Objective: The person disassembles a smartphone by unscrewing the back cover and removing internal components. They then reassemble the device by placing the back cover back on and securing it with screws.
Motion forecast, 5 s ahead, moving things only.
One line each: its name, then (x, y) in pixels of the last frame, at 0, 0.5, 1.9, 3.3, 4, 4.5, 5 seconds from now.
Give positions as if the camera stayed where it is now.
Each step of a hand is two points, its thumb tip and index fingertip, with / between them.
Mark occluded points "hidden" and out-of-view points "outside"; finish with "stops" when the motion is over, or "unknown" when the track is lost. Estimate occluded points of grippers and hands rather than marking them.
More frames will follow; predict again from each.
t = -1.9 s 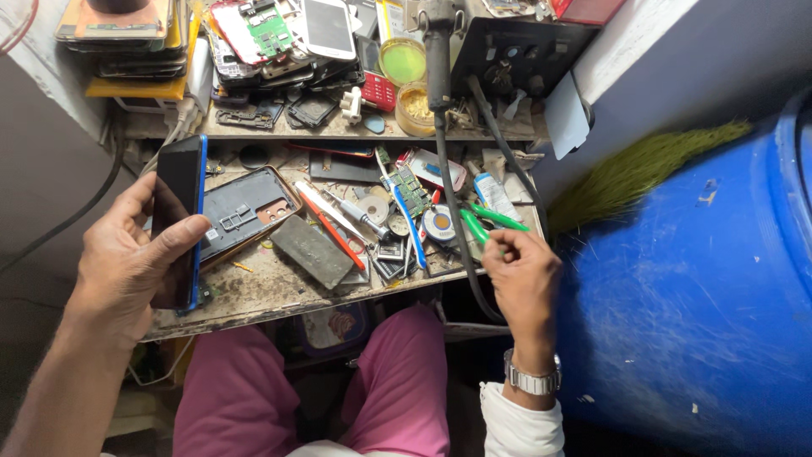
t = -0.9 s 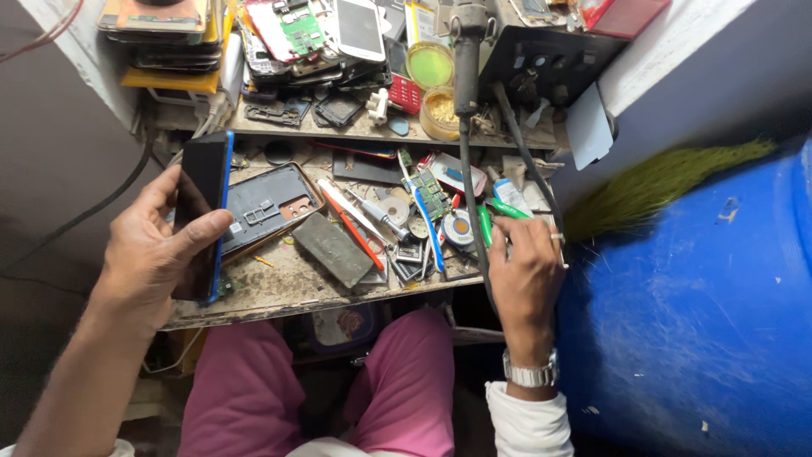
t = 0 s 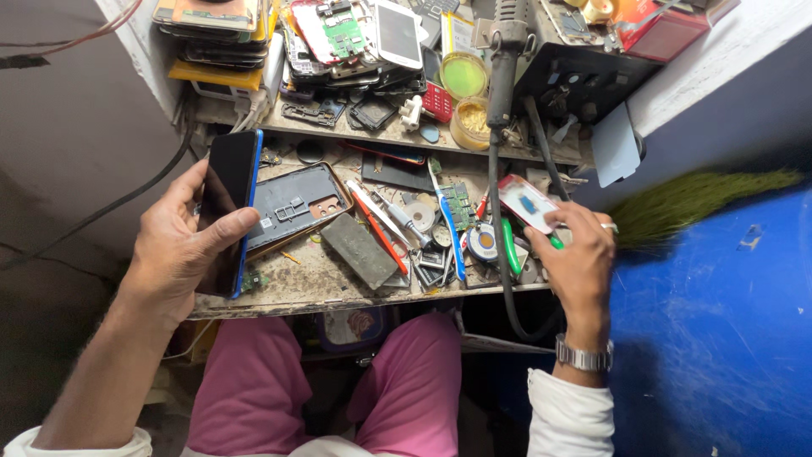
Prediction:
blue smartphone with black screen: (231, 213) (236, 215) (245, 214) (248, 218) (239, 225) (217, 236) (216, 242)
red and white phone housing: (529, 203) (480, 203) (398, 184) stops
thin white brush: (438, 192) (438, 192) (460, 213) (482, 223) (459, 224) stops
left hand: (253, 215)/(230, 158) (258, 216)/(234, 158) (268, 217)/(242, 160) (273, 220)/(248, 164) (260, 232)/(234, 172) (239, 241)/(211, 176) (233, 247)/(210, 186)
right hand: (530, 232)/(549, 222) (489, 240)/(508, 223) (477, 269)/(484, 256) (499, 253)/(504, 240) (488, 208)/(508, 209) (496, 196)/(505, 216) (492, 194)/(492, 194)

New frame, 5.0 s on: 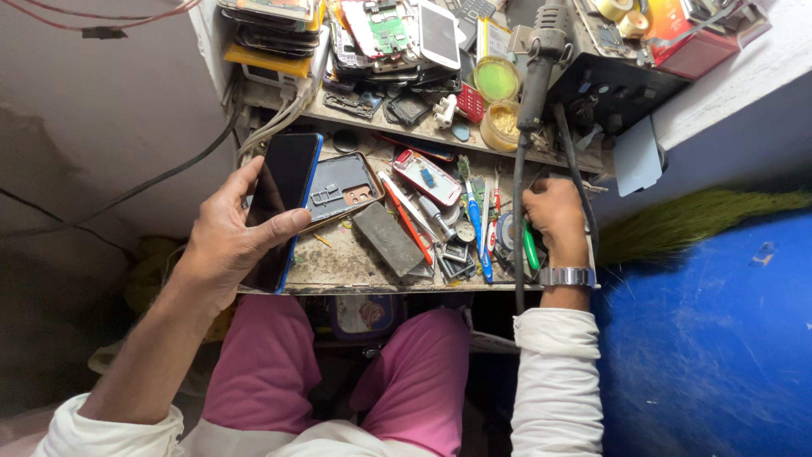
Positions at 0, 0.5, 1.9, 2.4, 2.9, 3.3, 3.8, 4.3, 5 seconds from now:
blue smartphone with black screen: (282, 212) (282, 216) (300, 214) (293, 206) (283, 204) (282, 207) (285, 211) (279, 213) (298, 223)
metal pry tool: hidden hidden (448, 239) (412, 265) (405, 276) (401, 279) (402, 288) (366, 331) (363, 323)
left hand: (303, 216)/(275, 161) (305, 220)/(273, 162) (323, 216)/(288, 163) (322, 201)/(262, 154) (317, 204)/(268, 148) (319, 212)/(256, 156) (322, 219)/(234, 158) (313, 213)/(229, 165) (312, 216)/(254, 180)
right hand: (522, 193)/(522, 192) (531, 182)/(529, 189) (433, 255)/(427, 238) (358, 260)/(361, 254) (344, 267)/(355, 260) (337, 270)/(348, 265) (332, 275)/(343, 275) (317, 275)/(332, 279) (324, 264)/(341, 271)

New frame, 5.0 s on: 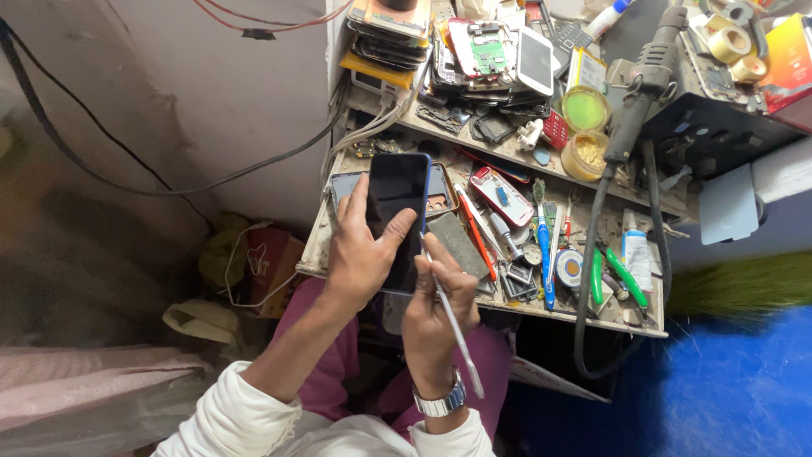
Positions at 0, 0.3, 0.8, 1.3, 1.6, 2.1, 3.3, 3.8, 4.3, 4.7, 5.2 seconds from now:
blue smartphone with black screen: (397, 221) (392, 213) (394, 215) (396, 219) (394, 218) (401, 226) (420, 207) (435, 205) (435, 207) (444, 214) (442, 219)
metal pry tool: (453, 322) (478, 318) (476, 323) (454, 320) (449, 317) (455, 306) (562, 218) (567, 235) (567, 247) (561, 256) (553, 279)
left hand: (413, 216)/(363, 176) (406, 207)/(359, 165) (407, 208)/(362, 164) (408, 213)/(359, 173) (413, 218)/(355, 173) (417, 230)/(360, 178) (434, 249)/(411, 146) (448, 239)/(436, 145) (449, 245)/(442, 151) (450, 254)/(456, 161) (450, 259)/(465, 172)
right hand: (423, 261)/(438, 270) (431, 264)/(446, 273) (429, 266)/(445, 274) (423, 256)/(439, 265) (420, 245)/(435, 256) (426, 231)/(437, 238) (498, 196)/(507, 198) (504, 208)/(512, 212) (506, 215)/(518, 220) (508, 222)/(520, 227) (496, 223)/(512, 231)

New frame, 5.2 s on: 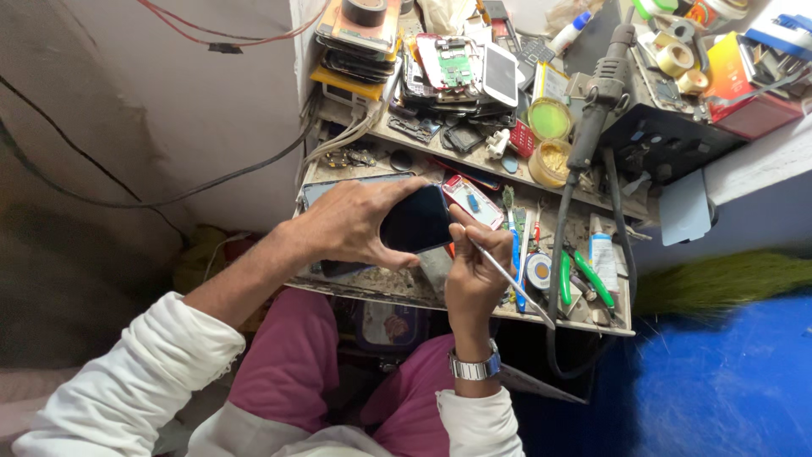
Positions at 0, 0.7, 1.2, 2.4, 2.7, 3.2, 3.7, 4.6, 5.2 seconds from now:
blue smartphone with black screen: (403, 225) (412, 233) (439, 190) (398, 199) (395, 202) (400, 204) (391, 201) (393, 210) (395, 211)
metal pry tool: (510, 279) (508, 281) (506, 293) (440, 304) (495, 308) (470, 314) (440, 317) (465, 276) (455, 275)
left hand: (413, 263)/(424, 179) (404, 269)/(450, 187) (446, 207)/(376, 86) (421, 233)/(385, 159) (421, 235)/(368, 157) (417, 243)/(369, 156) (406, 233)/(355, 151) (419, 235)/(355, 157) (425, 240)/(353, 157)
right hand: (455, 227)/(471, 234) (485, 230)/(475, 221) (472, 236)/(483, 223) (405, 273)/(418, 240) (469, 268)/(471, 228) (428, 263)/(437, 258) (415, 258)/(426, 255) (432, 228)/(443, 224) (425, 222)/(433, 218)

